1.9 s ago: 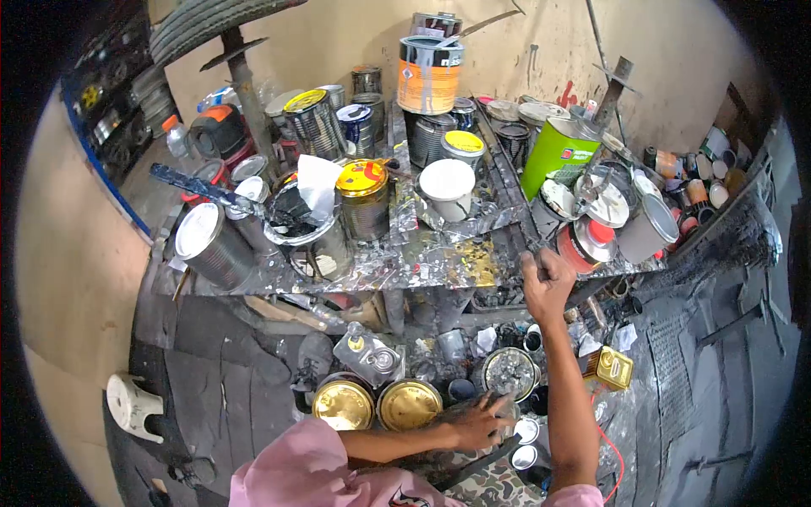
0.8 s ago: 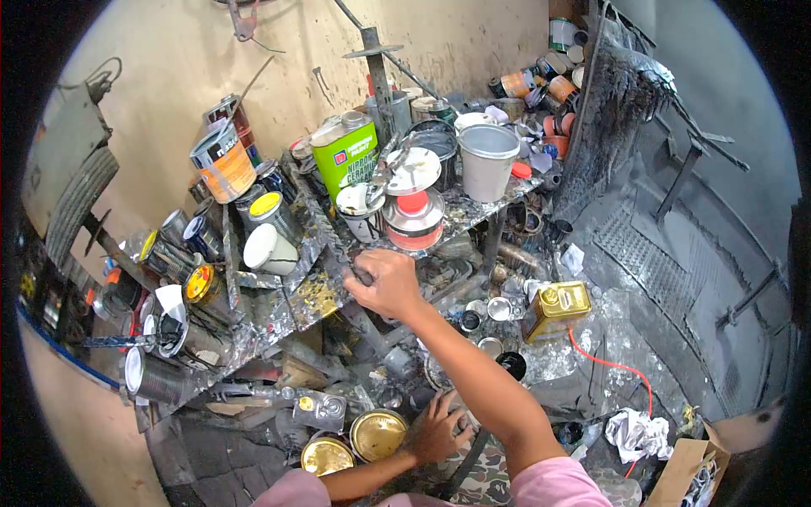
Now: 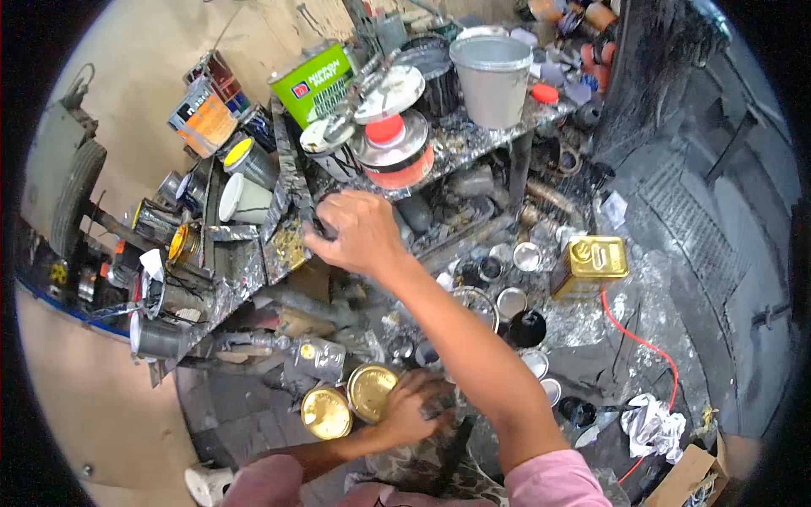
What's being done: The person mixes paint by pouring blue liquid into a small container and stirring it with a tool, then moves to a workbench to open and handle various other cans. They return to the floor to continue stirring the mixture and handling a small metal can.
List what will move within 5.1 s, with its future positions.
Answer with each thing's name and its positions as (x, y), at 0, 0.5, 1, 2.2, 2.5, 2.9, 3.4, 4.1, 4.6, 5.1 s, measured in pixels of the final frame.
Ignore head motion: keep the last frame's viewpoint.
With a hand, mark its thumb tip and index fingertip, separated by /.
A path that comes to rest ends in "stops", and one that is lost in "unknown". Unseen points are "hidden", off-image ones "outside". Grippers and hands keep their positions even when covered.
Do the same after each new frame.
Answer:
left hand: (450, 405)/(449, 383) (405, 462)/(399, 454) outside outside outside (194, 450)/(203, 451) (184, 448)/(204, 455) (197, 472)/(218, 473) outside/(232, 502) outside
right hand: (309, 225)/(331, 219) (300, 231)/(327, 220) outside outside outside (265, 496)/(280, 499) (176, 444)/(189, 453) (192, 471)/(207, 477) outside outside

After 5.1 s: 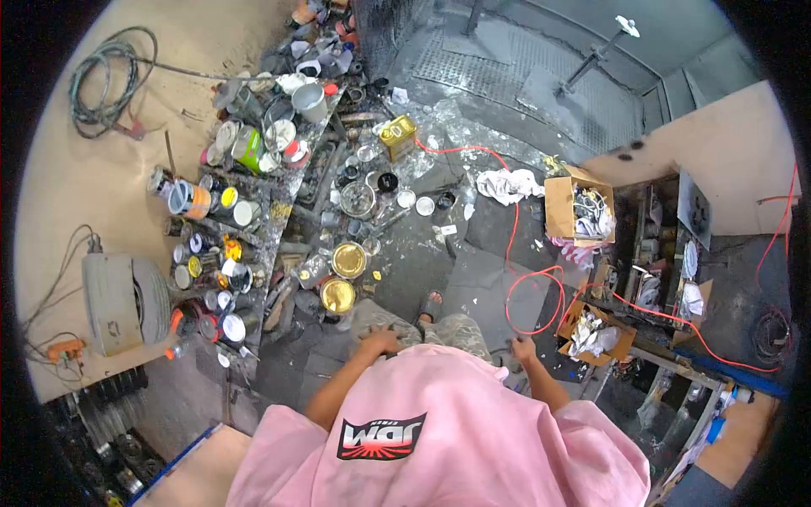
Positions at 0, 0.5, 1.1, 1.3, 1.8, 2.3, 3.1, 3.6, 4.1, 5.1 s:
brown-stained plastic paint jar: hidden hidden hidden hidden hidden (271, 82) (268, 77) (262, 69) (263, 49) (300, 125)
white brown-stained jar lid: hidden hidden hidden hidden hidden (271, 79) (268, 74) (267, 59) (269, 34) (305, 117)
left hand: (405, 347)/(402, 332) (403, 273)/(398, 273) (246, 182)/(243, 188) (248, 180)/(250, 188) (251, 183)/(253, 189) (248, 182)/(254, 187) (249, 182)/(256, 188) (251, 183)/(252, 192) (250, 181)/(250, 189) (292, 125)/(297, 114)
right hand: (507, 336)/(506, 340) (473, 289)/(473, 292) (447, 218)/(448, 223) (380, 133)/(385, 137) (257, 79)/(266, 63) (262, 87)/(271, 79) (250, 81)/(266, 71) (252, 61)/(263, 65) (257, 38)/(263, 34) (301, 131)/(271, 107)

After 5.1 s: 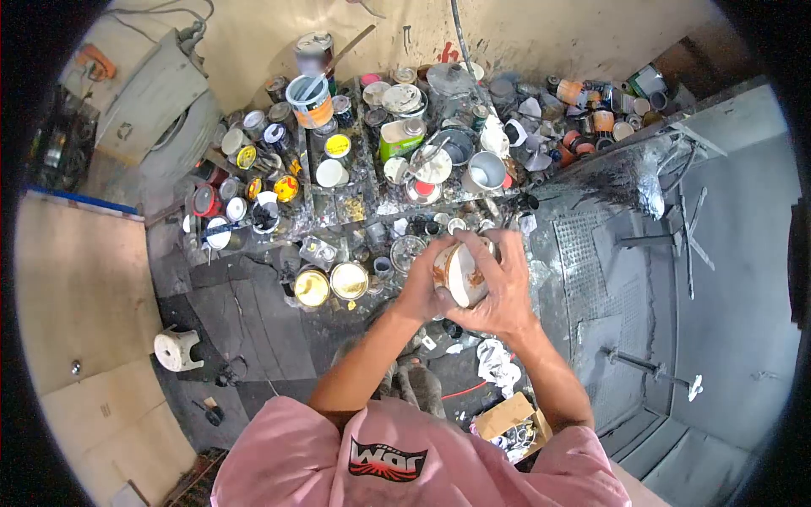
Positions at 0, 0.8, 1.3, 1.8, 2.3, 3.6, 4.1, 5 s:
brown-stained plastic paint jar: (455, 273) (409, 379) (409, 410) (402, 400) (399, 404) (419, 334) (420, 316) (432, 322)
white brown-stained jar lid: (468, 274) (419, 382) (415, 418) (410, 405) (399, 415) (489, 364) (437, 340) (439, 327)
left hand: (451, 255)/(467, 239) (427, 338)/(437, 345) (424, 388)/(425, 389) (414, 374)/(425, 380) (421, 370)/(435, 375) (415, 294)/(432, 302) (419, 275)/(437, 284) (436, 294)/(448, 301)
right hand: (448, 289)/(463, 232) (409, 396)/(407, 353) (412, 423)/(416, 406) (392, 418)/(406, 380) (387, 427)/(388, 386) (519, 365)/(495, 320) (407, 356)/(448, 304) (410, 348)/(422, 304)

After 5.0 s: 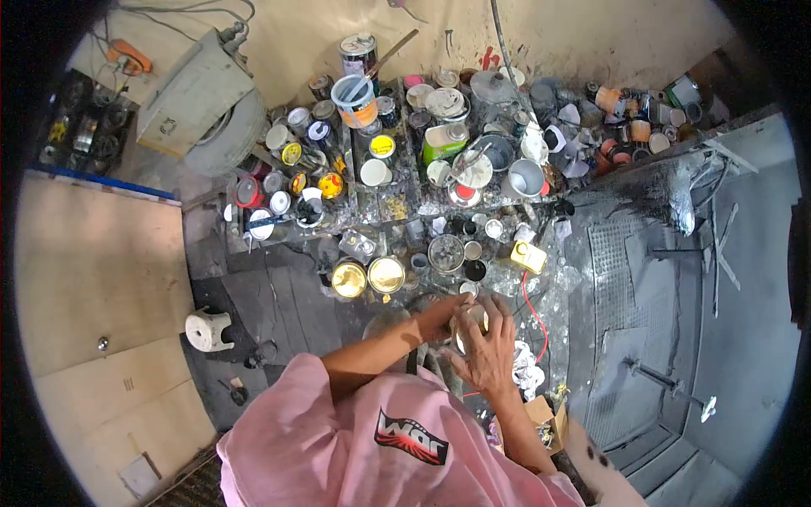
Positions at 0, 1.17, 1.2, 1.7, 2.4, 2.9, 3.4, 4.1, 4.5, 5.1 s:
brown-stained plastic paint jar: (466, 323) (463, 311) (463, 311) (466, 293) (459, 288) (469, 241) (469, 235) (468, 235) (471, 240) (468, 243)
white brown-stained jar lid: (473, 330) (467, 313) (467, 313) (471, 293) (464, 289) (485, 243) (483, 237) (481, 238) (485, 244) (478, 248)
left hand: (471, 297)/(483, 304) (470, 299)/(476, 298) (469, 297)/(475, 297) (461, 268)/(479, 275) (462, 262)/(478, 268) (460, 214)/(480, 225) (459, 207)/(473, 212) (456, 206)/(472, 210) (463, 211)/(475, 216) (461, 215)/(476, 221)
right hand: (444, 347)/(459, 307) (440, 327)/(451, 294) (441, 325)/(451, 294) (443, 299)/(456, 268) (439, 307)/(444, 263) (460, 266)/(484, 198) (454, 262)/(480, 191) (453, 250)/(482, 198) (457, 260)/(481, 202) (448, 259)/(477, 208)

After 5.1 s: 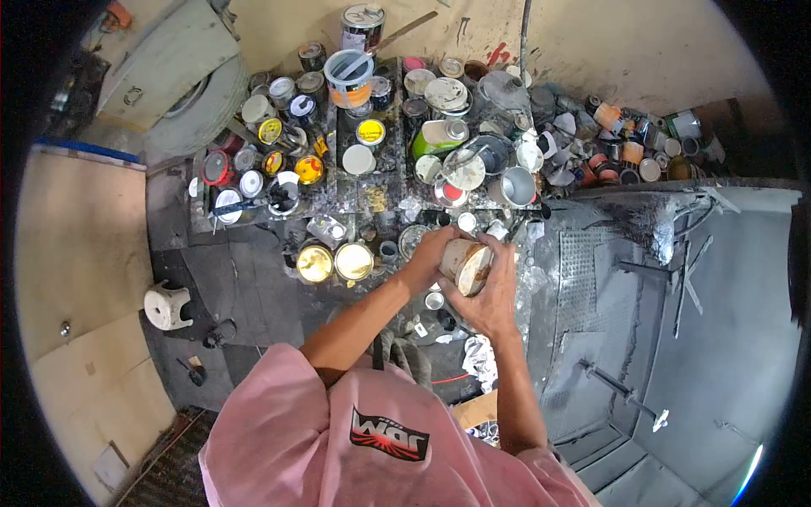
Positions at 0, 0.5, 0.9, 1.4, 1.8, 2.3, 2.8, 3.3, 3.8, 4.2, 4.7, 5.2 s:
brown-stained plastic paint jar: (464, 264) (482, 199) (553, 142) (548, 101) (530, 108) hidden hidden hidden hidden hidden hidden hidden
white brown-stained jar lid: (474, 270) (500, 203) (569, 143) (560, 96) (532, 104) hidden hidden hidden hidden hidden hidden hidden
small ribbed metal can: (451, 68) (451, 68) (451, 68) (451, 68) (451, 68) (451, 68) (451, 68) (446, 71) (439, 61) (457, 30) (539, 139) (509, 376)
small round metal can lid: (451, 66) (451, 66) (451, 66) (451, 66) (451, 66) (451, 66) (451, 66) (449, 70) (449, 54) (482, 26) (574, 154) (526, 386)
left hand: (457, 229)/(471, 237) (426, 159)/(443, 170) (344, 136)/(328, 124) (337, 126)/(326, 120) (333, 131)/(325, 121) (333, 134)/(326, 123) (332, 131)/(327, 122) (332, 131)/(328, 122) (333, 132)/(329, 122) (332, 129)/(326, 121) (354, 136)/(333, 119) (492, 380)/(524, 345)
right hand: (443, 281)/(482, 232) (471, 209)/(510, 172) (543, 144)/(579, 123) (541, 93)/(573, 94) (520, 99)/(537, 106) (548, 88)/(555, 98) (455, 70)/(462, 58) (454, 81)/(450, 64) (458, 65)/(443, 46) (482, 45)/(471, 14) (559, 172)/(585, 129) (510, 405)/(539, 377)

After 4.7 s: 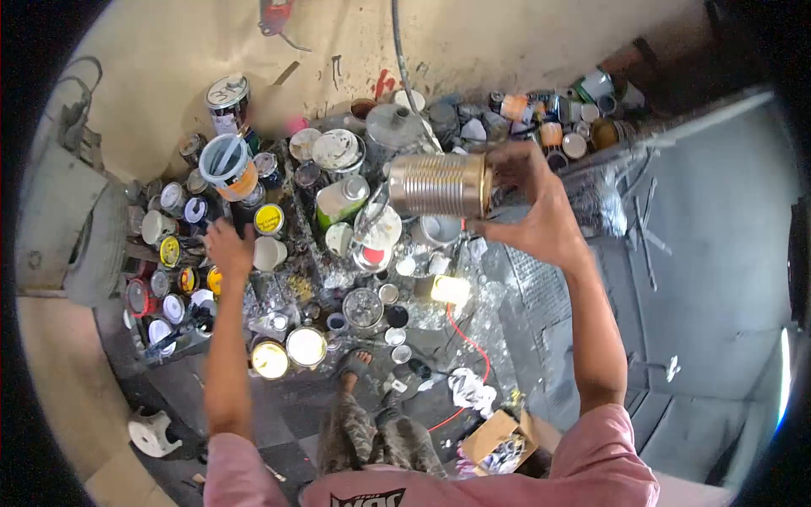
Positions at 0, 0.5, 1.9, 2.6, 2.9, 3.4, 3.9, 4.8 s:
small ribbed metal can: (438, 185) (494, 445) (385, 370) (385, 365) (387, 366) stops
small round metal can lid: (489, 185) (516, 449) (400, 418) (398, 388) stops
left hand: (252, 231)/(226, 219) (479, 447)/(499, 410) (386, 379)/(392, 362) (383, 371)/(393, 360) (379, 372)/(393, 356) (388, 373)/(399, 361) stops
right hand: (476, 216)/(494, 148) (506, 469)/(526, 441) (395, 421)/(405, 411) (425, 395)/(430, 389) (446, 382)/(452, 380) (432, 380)/(433, 377) stops

